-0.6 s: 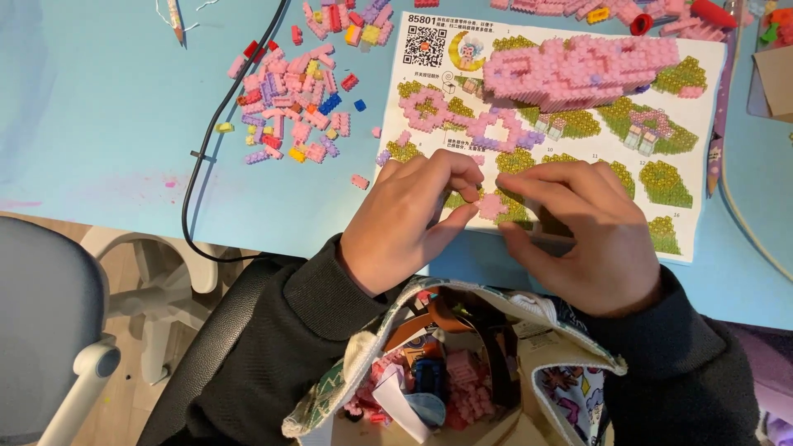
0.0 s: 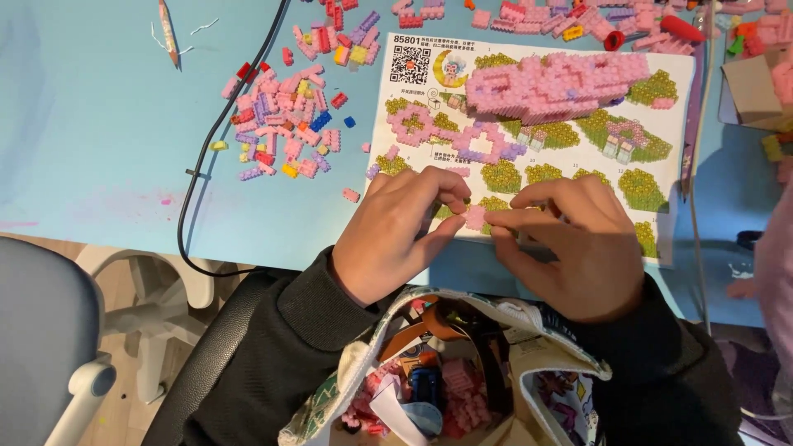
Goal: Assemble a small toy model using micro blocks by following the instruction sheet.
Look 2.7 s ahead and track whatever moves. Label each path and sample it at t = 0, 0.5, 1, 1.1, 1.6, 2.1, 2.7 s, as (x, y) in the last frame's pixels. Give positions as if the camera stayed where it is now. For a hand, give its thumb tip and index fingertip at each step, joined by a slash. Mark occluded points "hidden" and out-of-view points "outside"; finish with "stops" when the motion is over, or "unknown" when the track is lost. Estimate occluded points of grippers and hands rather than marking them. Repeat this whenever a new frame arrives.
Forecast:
small pink cross-shaped block piece: (475, 218) (477, 216) (473, 216) (475, 213) (492, 228) (739, 159) (670, 226)
large pink block model: (554, 85) (554, 85) (554, 85) (554, 85) (554, 85) (554, 85) (546, 143)
left hand: (464, 216)/(461, 199) (455, 220)/(460, 200) (454, 220)/(460, 200) (456, 221)/(464, 198) (470, 230)/(476, 205) (494, 174)/(494, 102) (479, 154)/(487, 103)
right hand: (495, 229)/(492, 215) (493, 216)/(493, 206) (488, 217)/(493, 183) (481, 224)/(485, 184) (487, 238)/(492, 212) (708, 192)/(727, 126) (669, 246)/(651, 217)

